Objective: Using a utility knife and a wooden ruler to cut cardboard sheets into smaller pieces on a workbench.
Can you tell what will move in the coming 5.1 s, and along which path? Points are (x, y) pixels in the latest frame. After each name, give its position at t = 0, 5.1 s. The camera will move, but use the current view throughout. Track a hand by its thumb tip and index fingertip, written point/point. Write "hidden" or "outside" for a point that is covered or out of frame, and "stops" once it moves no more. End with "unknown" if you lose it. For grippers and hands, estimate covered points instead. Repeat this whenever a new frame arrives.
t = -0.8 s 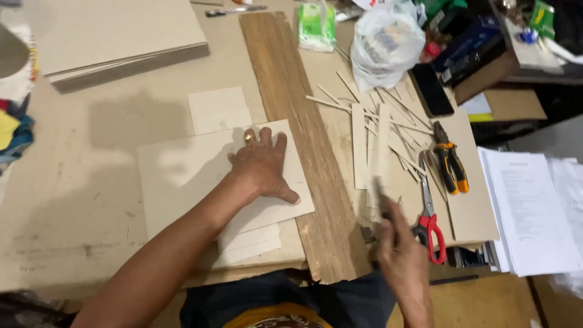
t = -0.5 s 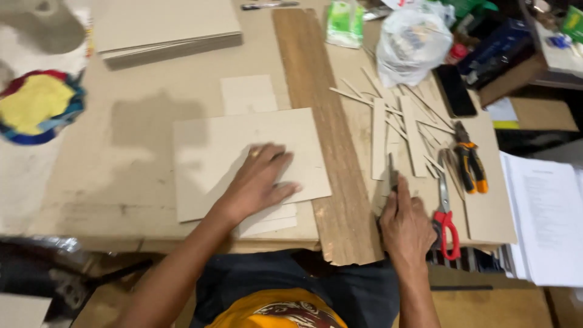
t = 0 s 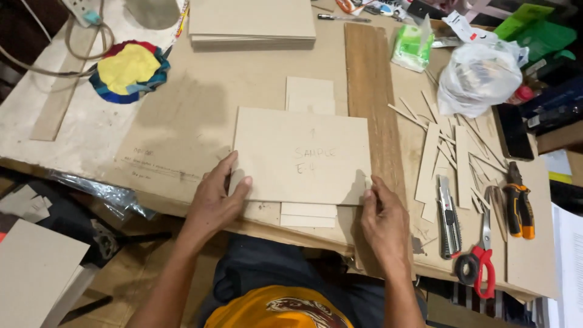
larger blank cardboard sheet: (35, 273) (0, 294)
left hand: (248, 182)/(235, 153) (43, 256)/outside

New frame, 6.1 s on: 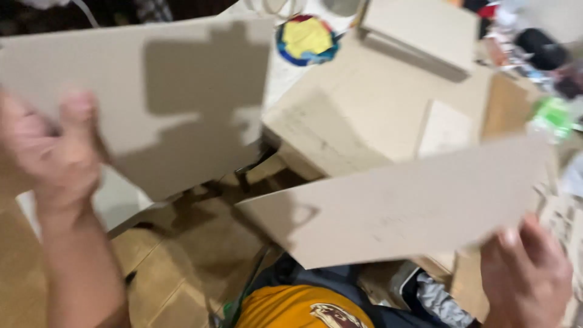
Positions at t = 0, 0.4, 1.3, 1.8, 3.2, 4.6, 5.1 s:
cardboard sheet marked SAMPLE E-4: (401, 208) (390, 110) (399, 106) (384, 118) (391, 114) (361, 117) (365, 117)
larger blank cardboard sheet: (146, 105) (407, 69) (410, 88) (395, 103) (404, 99) (365, 110) (368, 110)
left hand: (79, 93)/(46, 122) (310, 34)/(309, 36) (352, 111)/(321, 77) (336, 127)/(328, 103) (330, 149)/(317, 124) (305, 101)/(296, 84) (303, 106)/(298, 84)
right hand: (522, 232)/(519, 241) (490, 102)/(488, 85) (416, 135)/(433, 113) (396, 155)/(401, 164) (427, 134)/(436, 121) (412, 143)/(417, 135) (407, 143)/(411, 154)

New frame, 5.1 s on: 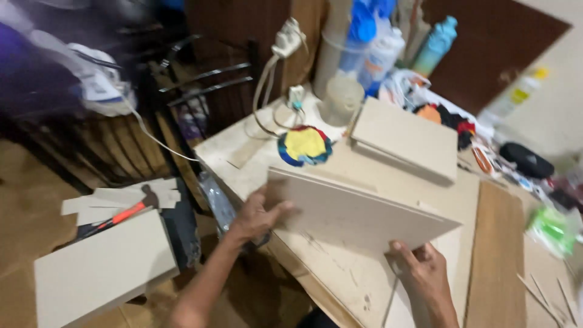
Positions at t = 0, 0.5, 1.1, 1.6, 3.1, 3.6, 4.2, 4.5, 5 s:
cardboard sheet marked SAMPLE E-4: (351, 217) (351, 219) (388, 201) (358, 191) (360, 195) (344, 198) (379, 247) (407, 263) (417, 275)
larger blank cardboard sheet: (353, 210) (355, 212) (390, 195) (361, 179) (363, 190) (346, 192) hidden hidden hidden
left hand: (291, 204)/(291, 184) (291, 207)/(292, 185) (286, 189)/(296, 181) (306, 220)/(281, 212) (296, 185)/(297, 166) (289, 182)/(283, 169) (324, 206)/(314, 169) (346, 218)/(333, 180) (360, 233)/(344, 191)
right hand: (395, 244)/(400, 255) (392, 246)/(393, 251) (462, 232)/(461, 230) (423, 178)/(457, 184) (401, 229)/(405, 228) (402, 243)/(405, 238) (451, 301)/(452, 288) (478, 327)/(468, 303) outside/(482, 316)

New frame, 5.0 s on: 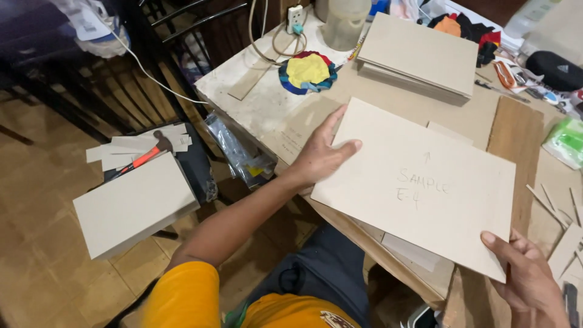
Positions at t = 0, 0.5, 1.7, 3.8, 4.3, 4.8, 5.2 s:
cardboard sheet marked SAMPLE E-4: (419, 185) (418, 191) (410, 235) (439, 206) (441, 203) (458, 200) (458, 195)
larger blank cardboard sheet: hidden hidden hidden (436, 212) (438, 208) (455, 206) (456, 200)
left hand: (360, 142)/(345, 105) (363, 148)/(350, 116) (383, 165)/(390, 155) (464, 159)/(465, 153) (457, 157)/(474, 160) (477, 238)/(489, 172) (480, 242)/(494, 172)
right hand: (487, 235)/(483, 223) (489, 241)/(485, 230) (410, 312)/(415, 300) (451, 255)/(446, 234) (440, 216)/(447, 207) (566, 312)/(579, 318) (561, 314)/outside

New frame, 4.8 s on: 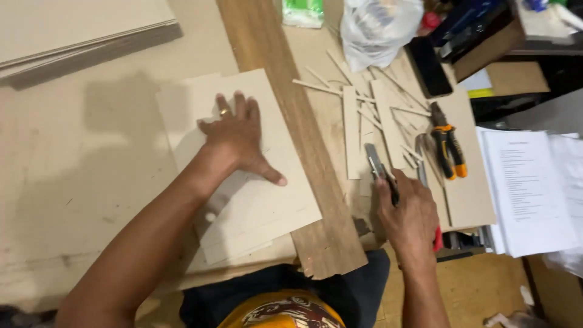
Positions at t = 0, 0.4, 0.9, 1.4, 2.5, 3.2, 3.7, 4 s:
utility knife: (380, 173) (380, 170) (294, 113) (277, 92) (292, 142) (319, 214) (325, 234) (328, 243)
right hand: (375, 181)/(386, 173) (372, 188)/(384, 165) (298, 125)/(299, 99) (279, 104)/(282, 81) (297, 154)/(298, 130) (327, 248)/(328, 215) (334, 273)/(335, 235) (336, 279)/(337, 242)

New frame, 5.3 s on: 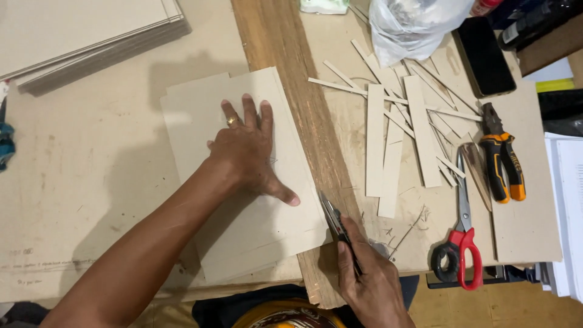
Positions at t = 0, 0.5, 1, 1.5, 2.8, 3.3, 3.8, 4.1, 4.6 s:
utility knife: (335, 226) (330, 222) (329, 230) (331, 240) (382, 249) (299, 103) (288, 89) (282, 81) (303, 147)
right hand: (339, 251)/(344, 216) (335, 248)/(338, 214) (339, 265)/(339, 225) (341, 281)/(342, 241) (382, 277)/(389, 242) (302, 122)/(305, 91) (293, 106)/(296, 77) (285, 96)/(287, 73) (309, 165)/(308, 135)

